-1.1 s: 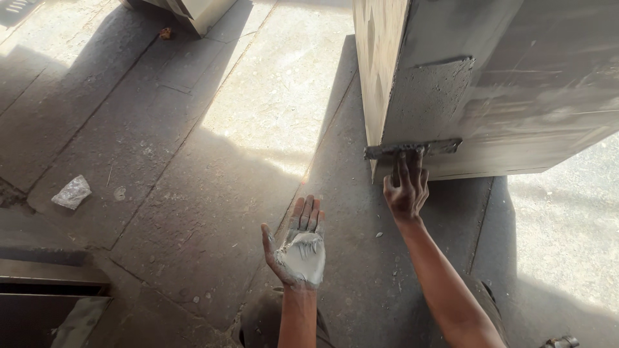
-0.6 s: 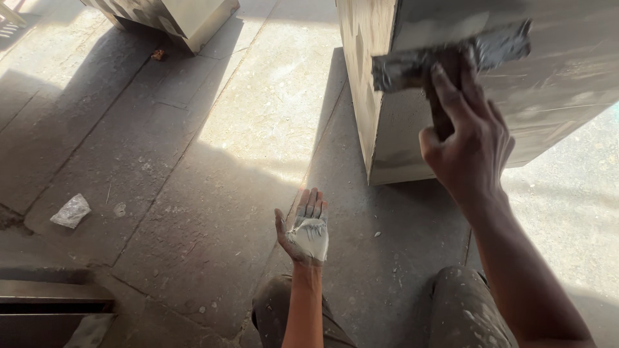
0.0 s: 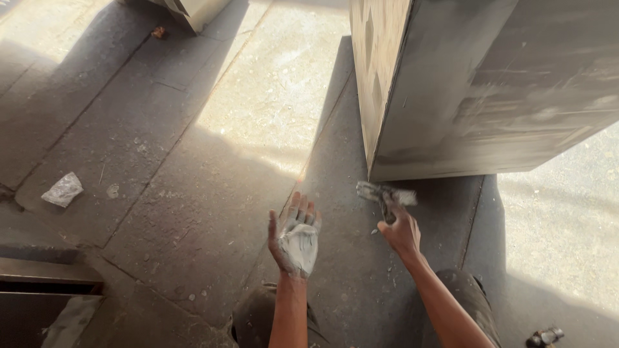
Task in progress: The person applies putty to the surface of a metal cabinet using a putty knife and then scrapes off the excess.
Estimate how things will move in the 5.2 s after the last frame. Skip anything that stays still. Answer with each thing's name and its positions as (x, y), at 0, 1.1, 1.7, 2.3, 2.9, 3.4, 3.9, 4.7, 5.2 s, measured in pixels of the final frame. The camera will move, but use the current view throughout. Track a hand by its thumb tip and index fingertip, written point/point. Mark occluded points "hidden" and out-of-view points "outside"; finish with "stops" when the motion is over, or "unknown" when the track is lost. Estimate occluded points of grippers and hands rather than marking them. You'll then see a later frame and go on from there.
wide-blade putty knife: (386, 197) (345, 243) outside (485, 273) (566, 113) (613, 106) (503, 126) (617, 176) (463, 334)
lump of grey putty: (301, 247) (307, 231) (323, 223) (402, 278) (399, 272) (388, 274) (402, 274) (413, 280) (406, 281)
left hand: (271, 214)/(298, 196) (260, 216)/(290, 184) (261, 206)/(312, 157) (379, 248)/(411, 200) (392, 233)/(389, 217) (381, 231)/(379, 226) (392, 228)/(397, 217) (413, 236)/(407, 216) (463, 242)/(427, 218)
right hand: (382, 225)/(388, 196) (360, 273)/(346, 235) (454, 88)/(408, 9) (504, 330)/(479, 277) (586, 148)/(558, 136) outside (528, 167)/(508, 148) (610, 220)/(606, 188) outside/(462, 341)

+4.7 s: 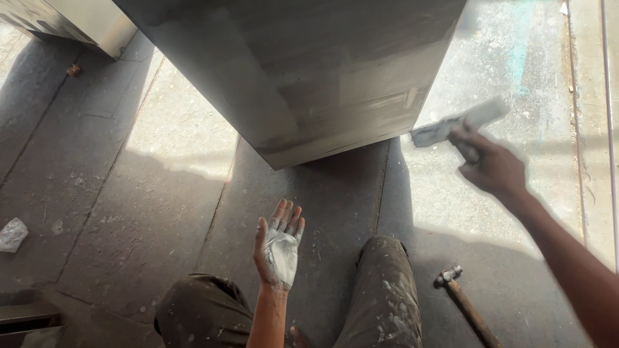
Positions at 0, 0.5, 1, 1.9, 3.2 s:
wide-blade putty knife: (460, 129) (318, 294) (284, 272) (342, 200) (386, 137)
lump of grey putty: (281, 257) (270, 260) (258, 262) (226, 263) (199, 240)
left hand: (263, 220)/(283, 203) (292, 217)/(296, 202) (213, 255)/(240, 206) (183, 243)/(220, 212) (164, 203)/(204, 193)
right hand: (463, 169)/(457, 141) (354, 325)/(325, 300) (297, 311)/(284, 264) (340, 227)/(342, 196) (368, 160)/(392, 133)

